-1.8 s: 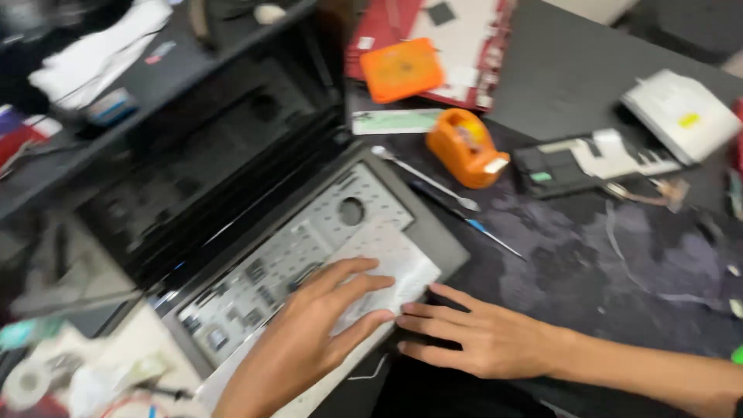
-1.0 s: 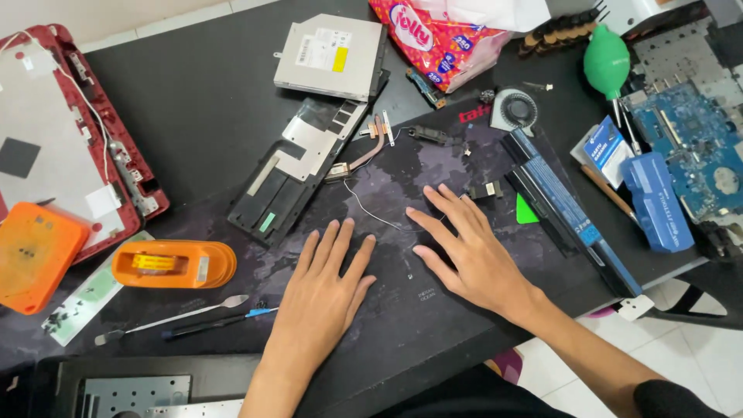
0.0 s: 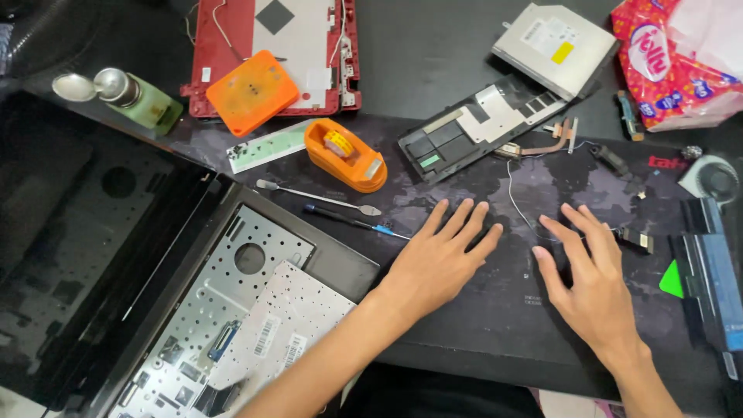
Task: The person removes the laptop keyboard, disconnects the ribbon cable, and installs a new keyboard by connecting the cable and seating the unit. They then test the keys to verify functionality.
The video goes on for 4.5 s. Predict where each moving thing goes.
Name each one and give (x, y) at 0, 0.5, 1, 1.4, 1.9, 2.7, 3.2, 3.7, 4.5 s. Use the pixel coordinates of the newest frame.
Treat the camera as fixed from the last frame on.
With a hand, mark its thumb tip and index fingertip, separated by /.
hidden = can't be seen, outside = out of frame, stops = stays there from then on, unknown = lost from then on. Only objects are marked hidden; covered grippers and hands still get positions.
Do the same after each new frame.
black and silver laptop cover panel: (482, 125) (482, 125) (477, 100) (455, 75) (416, 54) stops
small black speaker with wire: (634, 239) (595, 234) (606, 241) (643, 228) (643, 228) (667, 220) (665, 217) (653, 217) (648, 217)
long black and blue laptop battery: (715, 284) (715, 284) (715, 284) (715, 284) (715, 284) (715, 284) (715, 284) (715, 284) outside
left hand: (478, 262)/(495, 223) (485, 262)/(506, 224) (452, 162)/(477, 133) (447, 126)/(473, 101) (643, 181)/(667, 151) (645, 227)/(667, 202) (642, 223)/(663, 197) (634, 222)/(647, 197) (631, 221)/(635, 198)
right hand: (539, 255)/(547, 221) (541, 269)/(534, 252) (596, 261)/(596, 250) (656, 265)/(686, 241) outside outside outside outside outside

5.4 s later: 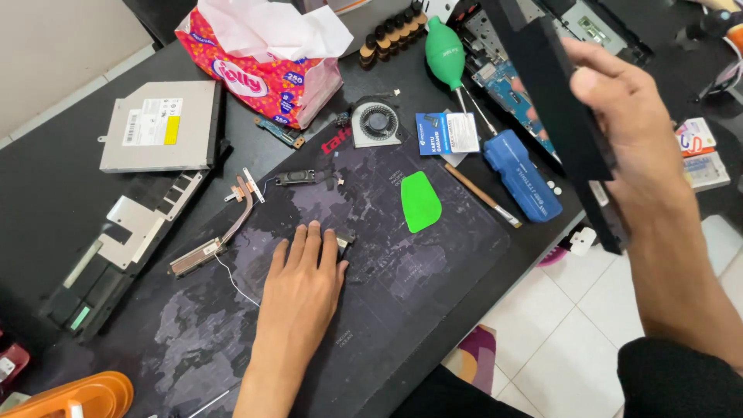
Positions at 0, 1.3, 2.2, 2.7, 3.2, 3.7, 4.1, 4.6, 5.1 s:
left hand: (343, 264)/(326, 232) outside unknown
right hand: (567, 82)/(536, 52) outside outside outside outside outside unknown

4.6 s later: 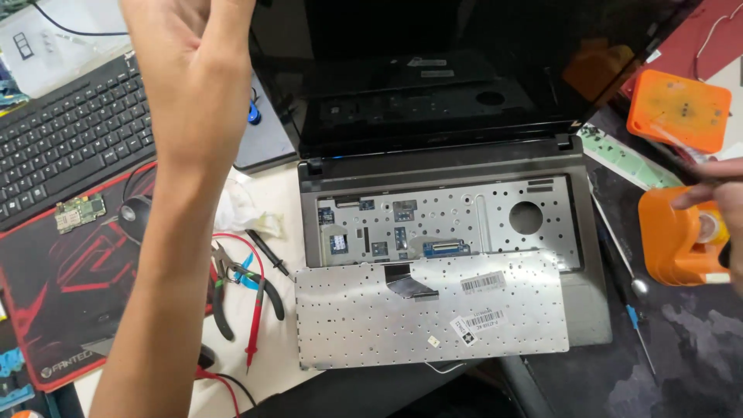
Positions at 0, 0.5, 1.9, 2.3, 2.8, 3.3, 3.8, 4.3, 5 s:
silver-backed laptop keyboard: (432, 311) (432, 311) (432, 311) (432, 311) (451, 292) (468, 306) (485, 318) (485, 322) (385, 195)
metal tweezers: (685, 157) (421, 233) hidden (491, 194) (634, 227) (588, 244) (548, 285) (545, 260) (614, 261)
left hand: outside (258, 14)/outside outside (321, 63)/outside (439, 293)/(431, 258) (460, 272)/(454, 269) (465, 281)/(459, 279) (508, 393)/(507, 301) (406, 260)/(416, 182)
right hand: (704, 194)/(698, 189) (460, 234)/(414, 202) (379, 206)/(339, 169) (504, 221)/(504, 197) (659, 229)/(661, 229) (595, 280)/(581, 252) (561, 307)/(553, 269) (563, 287)/(557, 258) (619, 278)/(625, 251)

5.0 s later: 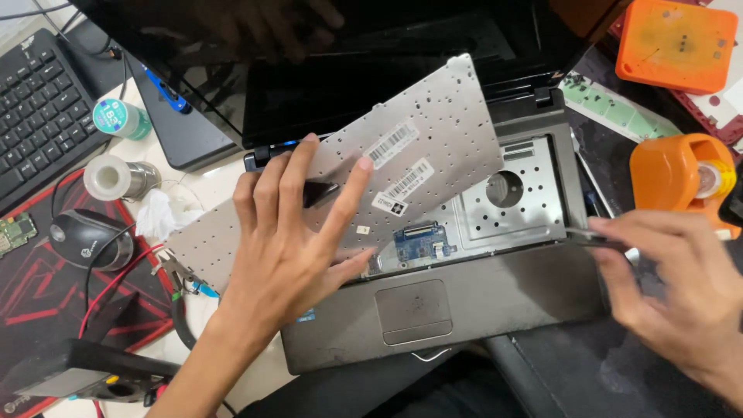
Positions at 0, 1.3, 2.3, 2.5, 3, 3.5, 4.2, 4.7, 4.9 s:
metal tweezers: (598, 238) (498, 251) (484, 248) stops
left hand: (372, 253)/(369, 169) (429, 251)/(439, 226) (424, 295)/(433, 258) (425, 294)/(431, 255) (427, 294)/(431, 257) (427, 295)/(432, 259) (429, 294)/(433, 260) (431, 292)/(435, 257) (428, 299)/(435, 258)
right hand: (602, 250)/(609, 223) (529, 275)/(490, 256) (526, 264)/(484, 238) (527, 262)/(480, 238) (526, 254)/(478, 233) (527, 256)/(480, 234) stops

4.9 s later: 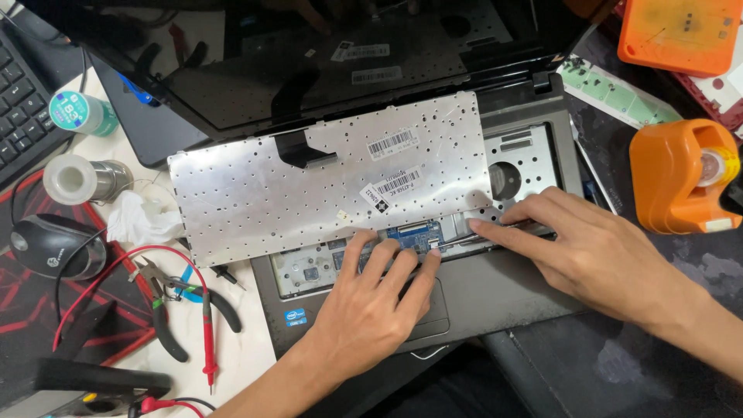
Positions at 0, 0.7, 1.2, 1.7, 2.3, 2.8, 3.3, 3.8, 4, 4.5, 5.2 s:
silver-backed laptop keyboard: (330, 179) (330, 179) (330, 179) (330, 179) (330, 179) (330, 179) (330, 179) (330, 179) (330, 179) (330, 182) (374, 238)
metal tweezers: (476, 236) (483, 239) (486, 239) (485, 238) (484, 240) (484, 240) (506, 244) (486, 269) (481, 268) (543, 192) (603, 175)
left hand: (424, 294)/(430, 252) (423, 295)/(431, 254) (424, 290)/(430, 249) (427, 287)/(431, 251) (423, 289)/(430, 250) (422, 294)/(431, 251) (421, 292)/(431, 249) (418, 293)/(431, 249) (414, 297)/(429, 252) (232, 242)/(203, 202) (220, 319)/(202, 269)
right hand: (525, 250)/(475, 224) (522, 257)/(490, 231) (524, 258)/(490, 233) (525, 257)/(486, 233) (525, 263)/(483, 236) (526, 257)/(481, 236) (516, 261)/(497, 230) (488, 283)/(436, 237) (494, 281)/(442, 238) (516, 194)/(495, 154) (573, 191)/(544, 191)

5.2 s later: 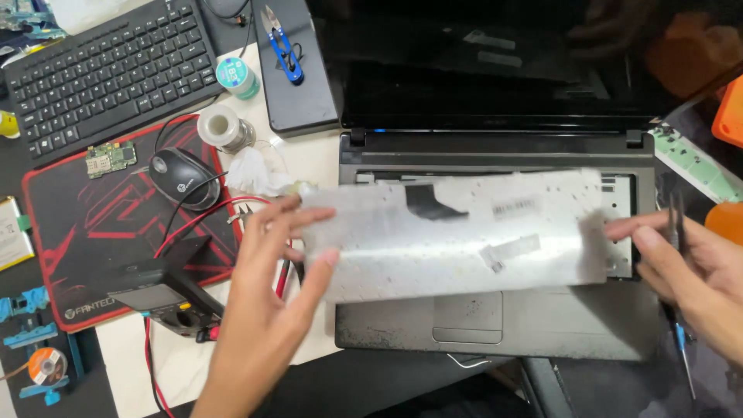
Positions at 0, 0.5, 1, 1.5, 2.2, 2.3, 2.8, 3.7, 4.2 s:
silver-backed laptop keyboard: (453, 235) (488, 300) stops
metal tweezers: (676, 232) (688, 243) (448, 231) (422, 219) (426, 201) (424, 203) (424, 203) (430, 206) (426, 222)
left hand: (331, 254)/(325, 212) (350, 278)/(346, 254) (364, 220)/(363, 212) (364, 223)/(366, 210) (371, 211)/(365, 205) (371, 209)/(365, 204) (373, 208)/(367, 205) (371, 211)/(369, 207) (365, 224)/(366, 210)
right hand: (643, 240)/(611, 237) (659, 248)/(663, 243) (459, 244)/(447, 219) (422, 232)/(421, 217) (435, 219)/(426, 196) (434, 221)/(425, 199) (432, 218)/(422, 201) (442, 221)/(434, 204) (430, 222)/(422, 221)

